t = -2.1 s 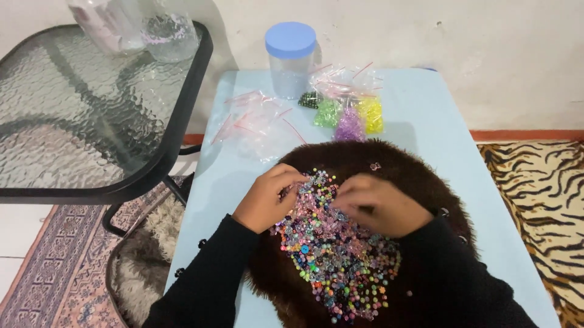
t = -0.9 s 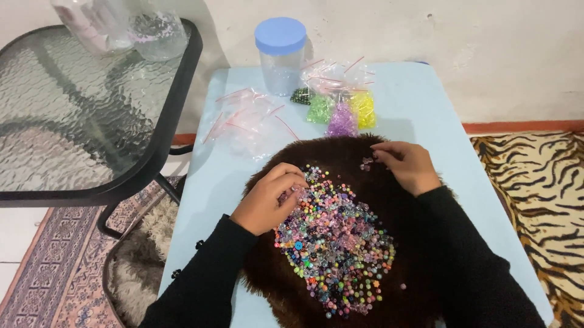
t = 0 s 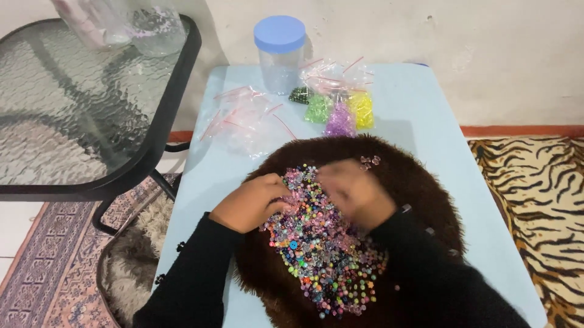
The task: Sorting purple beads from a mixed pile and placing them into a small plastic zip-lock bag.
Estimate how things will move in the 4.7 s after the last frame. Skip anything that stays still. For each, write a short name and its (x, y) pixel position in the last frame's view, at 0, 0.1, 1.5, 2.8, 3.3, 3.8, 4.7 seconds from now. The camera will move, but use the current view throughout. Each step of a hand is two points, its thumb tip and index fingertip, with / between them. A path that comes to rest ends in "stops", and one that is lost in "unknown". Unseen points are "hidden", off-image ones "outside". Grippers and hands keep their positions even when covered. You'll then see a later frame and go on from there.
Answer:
left hand: (289, 204)/(289, 198) (289, 204)/(289, 200) (309, 183)/(315, 168) (283, 175)/(284, 173) (291, 183)/(294, 179) (293, 173)/(300, 164) (311, 196)/(311, 191)
right hand: (325, 186)/(318, 181) (312, 202)/(298, 193) (324, 180)/(308, 177) (311, 204)/(305, 188) (310, 207)/(305, 193) (326, 176)/(321, 169) (363, 159)/(361, 151)

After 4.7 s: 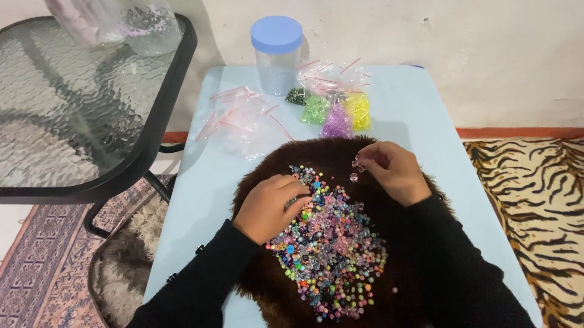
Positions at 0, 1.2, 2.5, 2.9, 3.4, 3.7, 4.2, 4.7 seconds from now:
left hand: (309, 198)/(309, 193) (324, 229)/(327, 218) (335, 253)/(346, 239) (324, 233)/(327, 212) (305, 219)/(314, 198) (305, 211)/(313, 196) (292, 207)/(306, 191) (294, 207)/(312, 195)
right hand: (361, 161)/(359, 153) (356, 200)/(346, 197) (374, 160)/(371, 137) (341, 216)/(330, 206) (323, 226)/(317, 216) (340, 190)/(334, 178) (365, 167)/(354, 165) (334, 180)/(325, 173)

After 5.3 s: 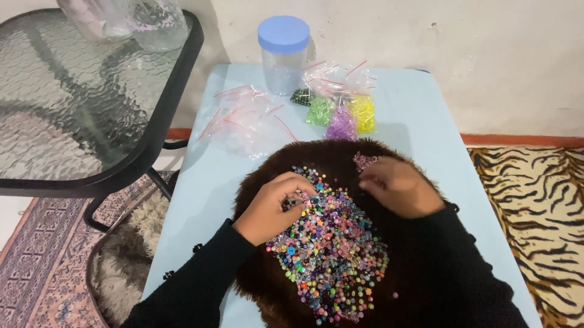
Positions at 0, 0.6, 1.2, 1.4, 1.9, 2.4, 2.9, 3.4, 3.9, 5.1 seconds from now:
left hand: (303, 203)/(315, 193) (305, 200)/(310, 179) (321, 225)/(331, 224) (323, 236)/(323, 225) (322, 221)/(325, 217) (323, 213)/(327, 204) (329, 229)/(330, 220) (325, 207)/(319, 201) (323, 227)/(322, 210) (325, 211)/(334, 195)
right hand: (361, 183)/(358, 180) (321, 206)/(323, 183) (351, 191)/(346, 186) (348, 263)/(334, 252) (340, 212)/(330, 215) (327, 212)/(319, 203) (371, 165)/(364, 157) (319, 216)/(313, 206) (342, 192)/(335, 187) (346, 196)/(339, 198)

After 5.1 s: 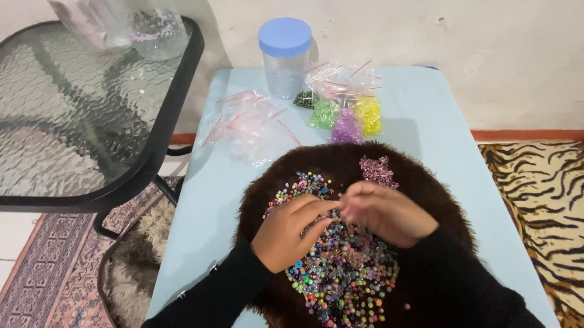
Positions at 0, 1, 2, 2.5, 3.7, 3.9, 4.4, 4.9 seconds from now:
left hand: (330, 221)/(339, 203) (331, 250)/(336, 247) (342, 233)/(346, 225) (338, 225)/(340, 215) (346, 274)/(352, 253) (338, 256)/(339, 243) (319, 225)/(330, 216) (317, 224)/(332, 189)
right hand: (351, 203)/(344, 206) (362, 249)/(342, 232) (362, 242)/(357, 242) (357, 208)/(349, 202) (381, 215)/(372, 204) (373, 267)/(360, 243) (353, 235)/(346, 233) (342, 229)/(332, 223)

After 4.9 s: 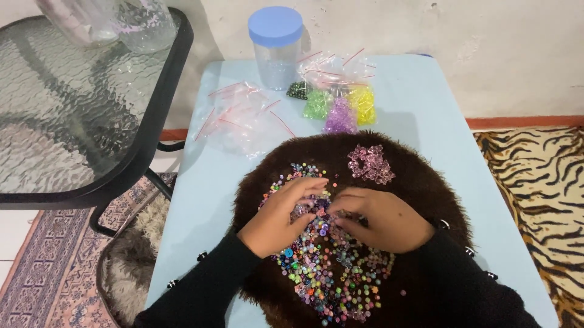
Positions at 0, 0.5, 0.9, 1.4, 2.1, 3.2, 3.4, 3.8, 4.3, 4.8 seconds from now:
translucent pinkish-purple beads: (370, 164) (370, 164) (370, 164) (370, 164) (370, 164) (370, 164) (358, 170) (365, 165) stops
left hand: (310, 215)/(325, 180) (288, 237)/(294, 222) (292, 235)/(296, 228) (283, 215)/(292, 200) (282, 230)/(284, 227) (272, 225)/(277, 209) (262, 244)/(273, 216) (266, 233)/(274, 220) (299, 223)/(306, 209) (314, 206)/(328, 194)
right hand: (336, 219)/(326, 214) (315, 231)/(307, 219) (324, 203)/(314, 198) (303, 218)/(295, 208) (328, 195)/(319, 188) (358, 168)/(355, 160) (373, 156)/(357, 148) (346, 188)/(336, 183) (326, 226)/(325, 221) (336, 195)/(322, 194)

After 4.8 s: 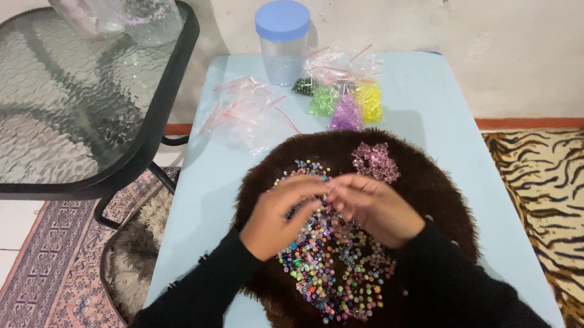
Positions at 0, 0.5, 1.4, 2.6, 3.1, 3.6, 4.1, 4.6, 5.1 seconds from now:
translucent pinkish-purple beads: (375, 162) (363, 159) (363, 160) (378, 161) stops
left hand: (317, 201)/(331, 190) (294, 202)/(295, 195) (265, 186)/(268, 178) (293, 205)/(313, 188) (276, 189)/(279, 183) (317, 199)/(317, 204) (284, 202)/(290, 195) (274, 179)/(285, 170) (266, 191)/(271, 184)
right hand: (339, 191)/(325, 190) (372, 163)/(367, 155) (377, 170)/(364, 159) (339, 186)/(332, 175) (346, 180)/(342, 172) (310, 206)/(307, 188) (341, 177)/(337, 167) (315, 223)/(313, 216) (335, 193)/(320, 189)

